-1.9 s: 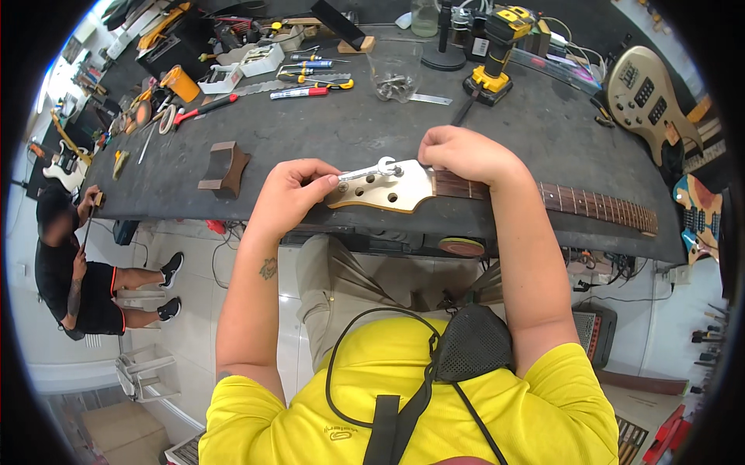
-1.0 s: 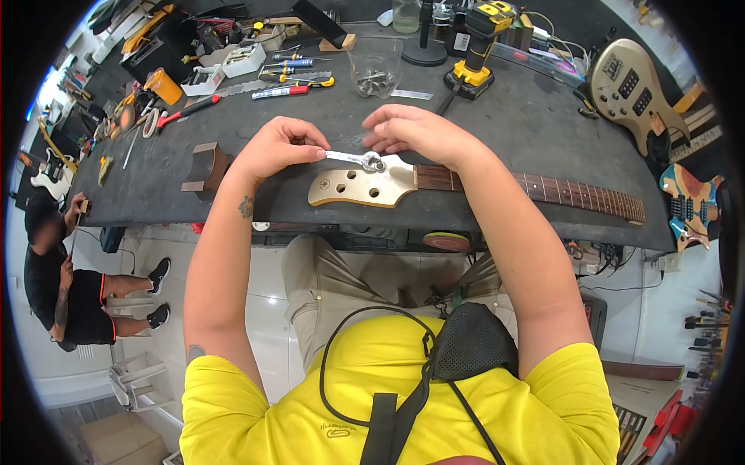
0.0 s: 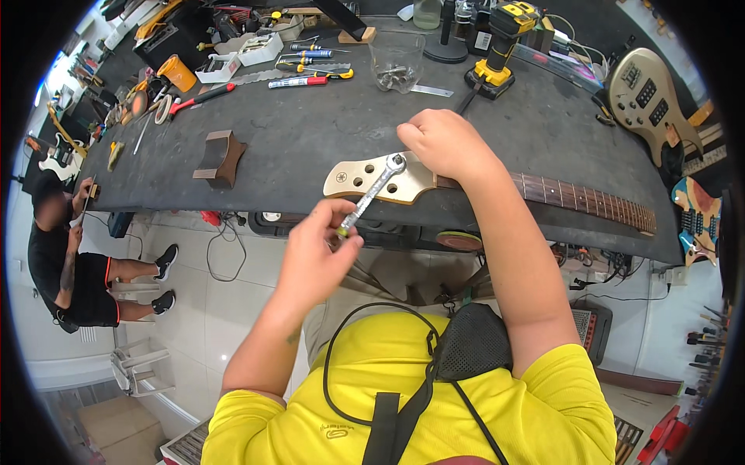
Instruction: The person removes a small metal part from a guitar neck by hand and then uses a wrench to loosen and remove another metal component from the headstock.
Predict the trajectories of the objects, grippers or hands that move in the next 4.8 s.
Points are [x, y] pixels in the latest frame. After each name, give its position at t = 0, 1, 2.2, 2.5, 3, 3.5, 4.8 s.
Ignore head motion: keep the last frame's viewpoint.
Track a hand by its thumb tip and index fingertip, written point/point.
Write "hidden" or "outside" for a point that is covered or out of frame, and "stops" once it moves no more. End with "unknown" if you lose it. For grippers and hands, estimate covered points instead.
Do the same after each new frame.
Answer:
silver combination wrench: [370, 195] [340, 198] [337, 184] [348, 202] [368, 194] [375, 197] [403, 217]
left hand: [357, 236]/[353, 206] [371, 235]/[389, 253] [338, 207]/[347, 207] [329, 212]/[334, 208] [354, 205]/[353, 205] [367, 210]/[364, 211] [405, 231]/[403, 219]
right hand: [408, 127]/[418, 140] [407, 137]/[411, 162] [407, 158]/[402, 147] [408, 157]/[399, 152] [407, 156]/[397, 150] [406, 154]/[397, 149] [404, 157]/[404, 149]

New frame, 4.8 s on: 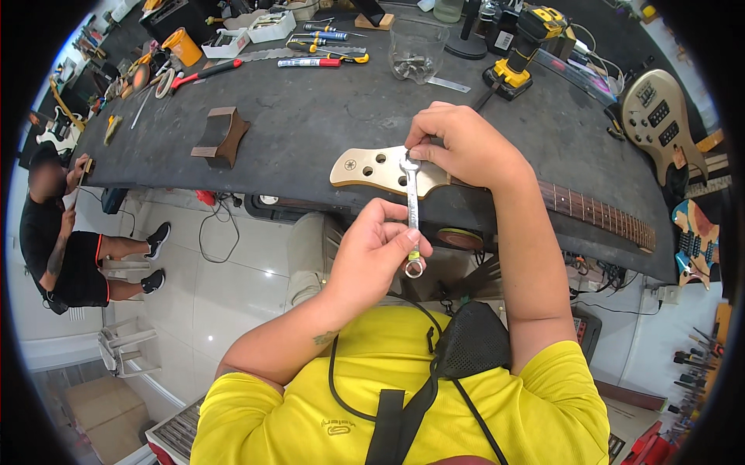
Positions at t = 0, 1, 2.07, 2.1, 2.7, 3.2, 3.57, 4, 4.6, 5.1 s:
silver combination wrench: [412, 212] [410, 203] [381, 181] [379, 179] [383, 181] [381, 177] [380, 180] [384, 167] [369, 169] [374, 171]
left hand: [414, 227]/[412, 214] [414, 216]/[408, 208] [371, 194]/[372, 187] [367, 190]/[367, 183] [367, 191]/[359, 183] [363, 187]/[359, 184] [368, 201]/[364, 184] [362, 175]/[364, 163] [343, 174]/[346, 162] [347, 175]/[351, 164]
right hand: [418, 151]/[419, 142] [417, 131]/[407, 129] [435, 136]/[421, 132] [434, 136]/[420, 133] [434, 138]/[425, 133] [431, 132]/[407, 143] [454, 194]/[419, 137] [460, 178]/[450, 158] [432, 201]/[447, 165] [438, 190]/[447, 166]

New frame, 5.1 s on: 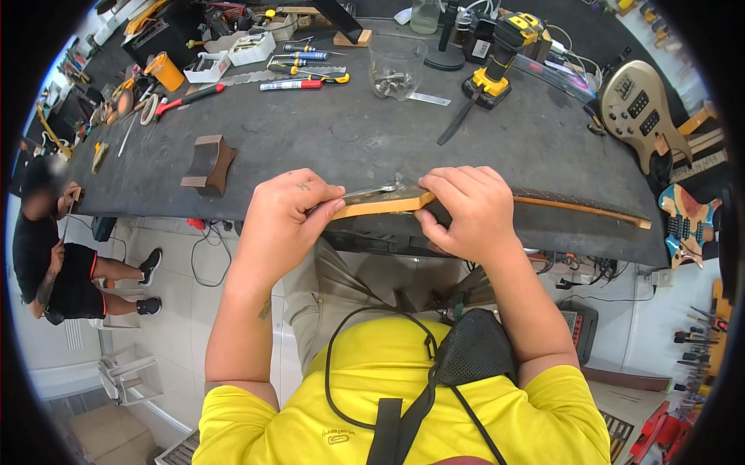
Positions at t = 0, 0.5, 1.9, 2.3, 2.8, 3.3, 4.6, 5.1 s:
silver combination wrench: [360, 193] [358, 176] [355, 157] [374, 140] [385, 139] hidden [352, 178] [352, 167]
guitar neck with cream headstock: [412, 203] [407, 182] [405, 182] [410, 180] stops
left hand: [334, 200]/[337, 188] [331, 193]/[341, 177] [333, 158]/[343, 146] [356, 127]/[368, 119] [363, 122]/[381, 122] [342, 136]/[364, 131] [328, 186]/[332, 179] [325, 168]/[331, 159]
right hand: [424, 206]/[431, 182] [435, 186]/[424, 169] [397, 206]/[417, 165] [409, 206]/[419, 156] [412, 198]/[418, 151] [398, 127]/[380, 114] [406, 124]/[386, 114] [406, 124]/[385, 115]

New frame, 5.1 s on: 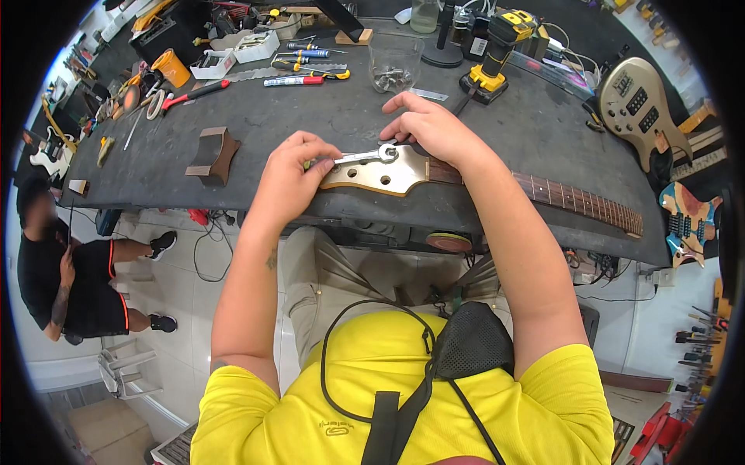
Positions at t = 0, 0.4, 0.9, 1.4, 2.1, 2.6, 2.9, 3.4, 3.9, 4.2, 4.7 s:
silver combination wrench: [353, 158] [373, 185] [417, 194] [415, 192] [354, 180] [362, 136] [378, 125] [379, 124] [351, 180] [381, 200] [395, 202]
left hand: [327, 158]/[333, 150] [355, 210]/[354, 196] [436, 218]/[420, 204] [437, 213]/[423, 206] [336, 196]/[337, 183] [341, 130]/[350, 117] [370, 119]/[384, 107] [368, 121]/[377, 103] [322, 199]/[322, 183] [382, 237]/[373, 216] [407, 218]/[401, 214]
right hand: [405, 118]/[386, 109] [403, 120]/[387, 111] [406, 124]/[404, 137] [411, 135]/[420, 155] [412, 138]/[401, 142] [415, 129]/[392, 116] [422, 114]/[403, 102] [412, 117]/[394, 99] [419, 119]/[413, 127] [412, 125]/[425, 149] [411, 123]/[414, 145]

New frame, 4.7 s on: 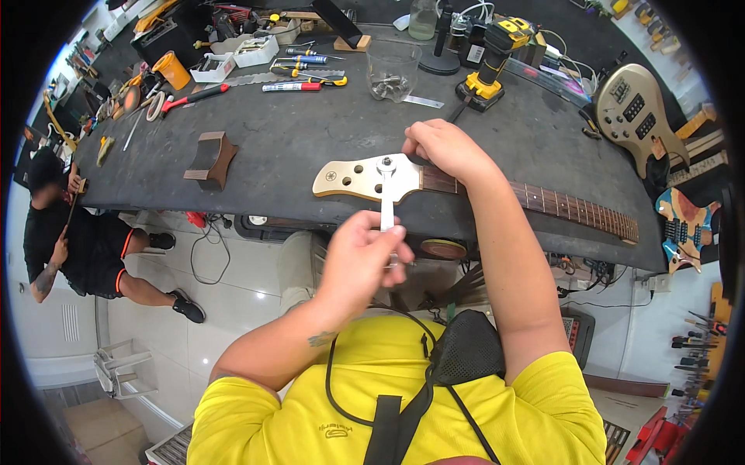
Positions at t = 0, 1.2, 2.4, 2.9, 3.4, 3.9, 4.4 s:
silver combination wrench: [388, 209] [369, 127] [298, 145] [268, 119] [287, 142] stops
guitar neck with cream headstock: [406, 177] [406, 177] [406, 177] [406, 177] [409, 176] [418, 141] [409, 144]
small metal bushing nut: [387, 162] [387, 162] [390, 161] [396, 119] [439, 173] [447, 128] [438, 134]
left hand: [400, 225]/[395, 221] [351, 110]/[361, 98] [321, 178]/[322, 172] [289, 138]/[291, 133] [287, 159]/[282, 139] [384, 202]/[368, 176] [385, 200]/[385, 175]
right hand: [406, 130]/[409, 151] [397, 126]/[378, 115] [400, 164]/[396, 152] [409, 121]/[407, 108] [448, 171]/[446, 165] [456, 124]/[454, 119] [442, 139]/[442, 130]

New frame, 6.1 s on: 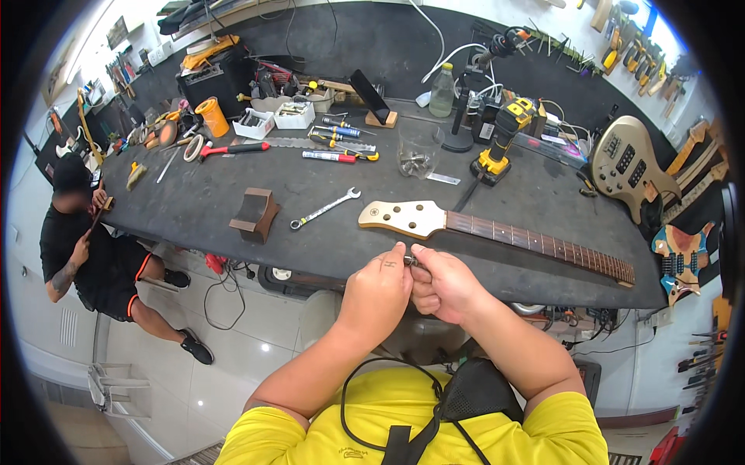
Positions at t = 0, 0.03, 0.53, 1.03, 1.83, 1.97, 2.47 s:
left hand: [405, 269]/[401, 244] [404, 267]/[400, 242] [398, 262]/[400, 237] [414, 266]/[418, 240] [418, 246]/[425, 222] [411, 250]/[416, 228] [409, 255]/[413, 239]
right hand: [417, 245]/[420, 278] [417, 246]/[423, 274] [411, 254]/[422, 269] [425, 260]/[433, 263] [425, 119]/[432, 126] [429, 133]/[437, 138] [539, 138]/[539, 125]

